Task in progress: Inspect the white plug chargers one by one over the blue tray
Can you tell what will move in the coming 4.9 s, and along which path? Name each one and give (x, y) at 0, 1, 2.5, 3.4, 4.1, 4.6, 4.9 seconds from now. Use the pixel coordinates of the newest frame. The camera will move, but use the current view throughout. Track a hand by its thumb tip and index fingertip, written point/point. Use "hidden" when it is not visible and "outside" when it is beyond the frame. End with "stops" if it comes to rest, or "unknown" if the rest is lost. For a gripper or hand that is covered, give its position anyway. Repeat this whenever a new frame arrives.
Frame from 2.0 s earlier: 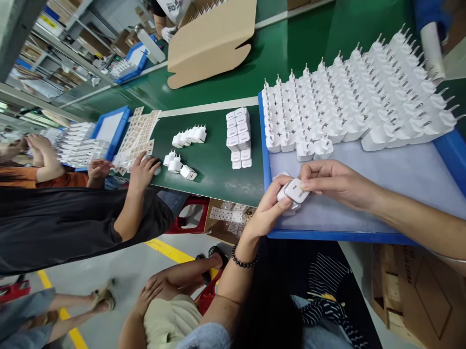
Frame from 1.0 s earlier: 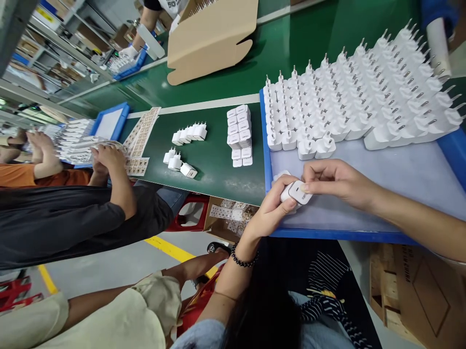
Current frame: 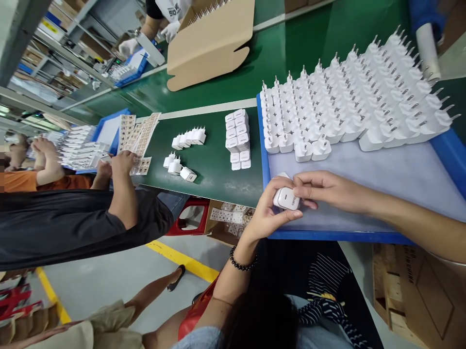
white plug charger: (285, 198) (292, 196) (281, 180) (289, 149) (289, 154) stops
white plug charger: (188, 174) (188, 174) (188, 174) (188, 174) (188, 174) (193, 174) (198, 175)
left hand: (305, 218)/(294, 193) (311, 214)/(300, 190) (296, 188)/(281, 169) (285, 160)/(288, 140) (207, 176)/(199, 170) (190, 173)/(190, 167) (201, 179)/(195, 168)
right hand: (287, 193)/(310, 201) (287, 203)/(313, 196) (318, 140)/(329, 160) (331, 133)/(342, 145) (294, 209)/(290, 203) (296, 212)/(296, 206) (296, 212)/(297, 207)

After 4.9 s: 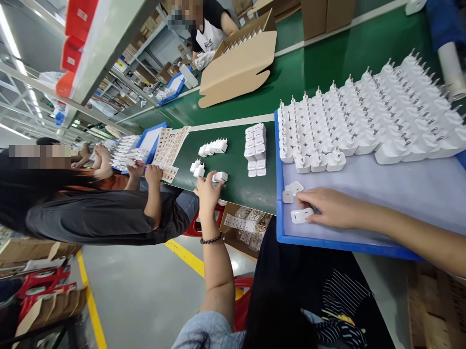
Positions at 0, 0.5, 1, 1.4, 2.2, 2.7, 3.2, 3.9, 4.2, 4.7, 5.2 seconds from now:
white plug charger: (220, 177) (245, 180) (292, 201) (292, 203) (292, 205) (294, 207) (294, 207) (288, 210) (289, 211) (299, 221) (298, 217)
white charger end cap: (306, 213) (303, 193) (305, 191) (303, 199) (302, 203) (303, 205) (302, 208) (289, 212) (291, 211) (302, 223) (301, 218)
left hand: (221, 182)/(217, 172) (247, 183)/(245, 176) (300, 209)/(300, 198) (301, 213)/(302, 201) (302, 214)/(303, 203) (303, 217)/(303, 203) (304, 221)/(304, 207) (278, 194)/(293, 208) (279, 191)/(295, 209) (294, 201)/(305, 221) (291, 195)/(301, 216)
right hand: (308, 218)/(309, 212) (296, 196)/(304, 200) (302, 192)/(319, 198) (303, 198)/(319, 205) (301, 206)/(321, 207) (301, 208)/(322, 211) (299, 209)/(326, 211) (297, 214)/(301, 208) (297, 214)/(304, 209) (293, 219)/(315, 211) (295, 225)/(315, 211)

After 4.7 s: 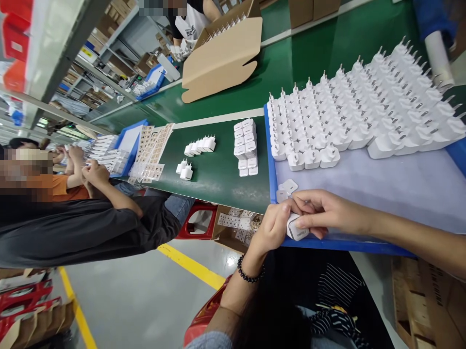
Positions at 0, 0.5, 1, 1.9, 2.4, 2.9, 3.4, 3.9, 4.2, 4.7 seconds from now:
white plug charger: (296, 227) (295, 222) (295, 221) (287, 189) (283, 173) (281, 162) stops
white plug charger: (186, 173) (186, 173) (186, 173) (186, 173) (186, 173) (186, 173) (186, 173) (186, 170) (208, 173) (214, 174)
white charger end cap: (289, 186) (289, 186) (289, 186) (289, 186) (289, 186) (289, 186) (306, 191) (307, 188) (307, 188) (298, 188)
left hand: (289, 204)/(301, 224) (286, 197)/(296, 218) (286, 195)/(295, 216) (291, 186)/(284, 182) (279, 178)/(285, 167) (272, 169)/(278, 149) (254, 164)/(248, 156) (196, 173)/(188, 168) (205, 177)/(208, 167) (218, 178)/(216, 170)
right hand: (290, 225)/(312, 214) (291, 230)/(312, 213) (293, 232)/(308, 216) (302, 171)/(309, 179) (313, 162)/(322, 171) (294, 190)/(287, 183) (299, 196)/(299, 193) (301, 190)/(303, 192) (300, 190)/(303, 193) (290, 190)/(296, 188)

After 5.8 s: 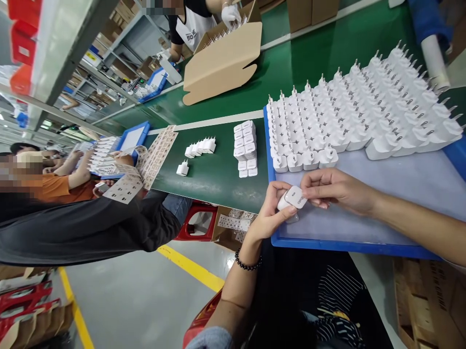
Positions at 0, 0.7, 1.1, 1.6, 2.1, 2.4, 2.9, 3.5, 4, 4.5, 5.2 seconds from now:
white charger end cap: (296, 196) (293, 199) (293, 199) (291, 199) (292, 199) (292, 200) (294, 202) (297, 205) (298, 208) (289, 200) (288, 202)
left hand: (296, 208)/(290, 191) (295, 212)/(289, 194) (293, 214)/(288, 195) (293, 214)/(289, 194) (293, 215)/(288, 194) (293, 216)/(289, 196) (297, 217)/(290, 198) (300, 220)/(294, 202) (302, 222)/(298, 207) (302, 212)/(289, 198) (306, 217)/(289, 201)
right hand: (298, 194)/(308, 199) (297, 199)/(308, 201) (296, 198)/(308, 202) (294, 200)/(309, 204) (295, 199)/(308, 205) (294, 202)/(310, 205) (295, 206)/(311, 207) (297, 210)/(314, 211) (292, 213)/(318, 207) (295, 213)/(287, 193) (292, 196)/(294, 192)

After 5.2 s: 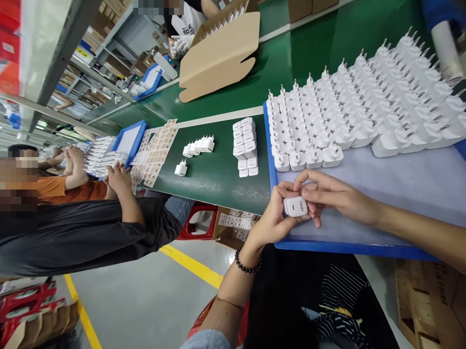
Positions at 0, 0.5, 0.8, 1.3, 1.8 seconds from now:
white plug charger: (294, 207) (303, 204) (304, 211) (299, 205) (311, 208)
white charger end cap: (296, 207) (305, 204) (306, 210) (300, 205) (317, 208)
left hand: (311, 219)/(293, 202) (312, 211)/(308, 203) (310, 217)/(314, 209) (314, 216)/(296, 205) (325, 225)/(314, 204)
right hand: (298, 198)/(299, 193) (296, 210)/(306, 195) (296, 201)/(305, 195) (297, 212)/(298, 196) (307, 188)/(312, 191)

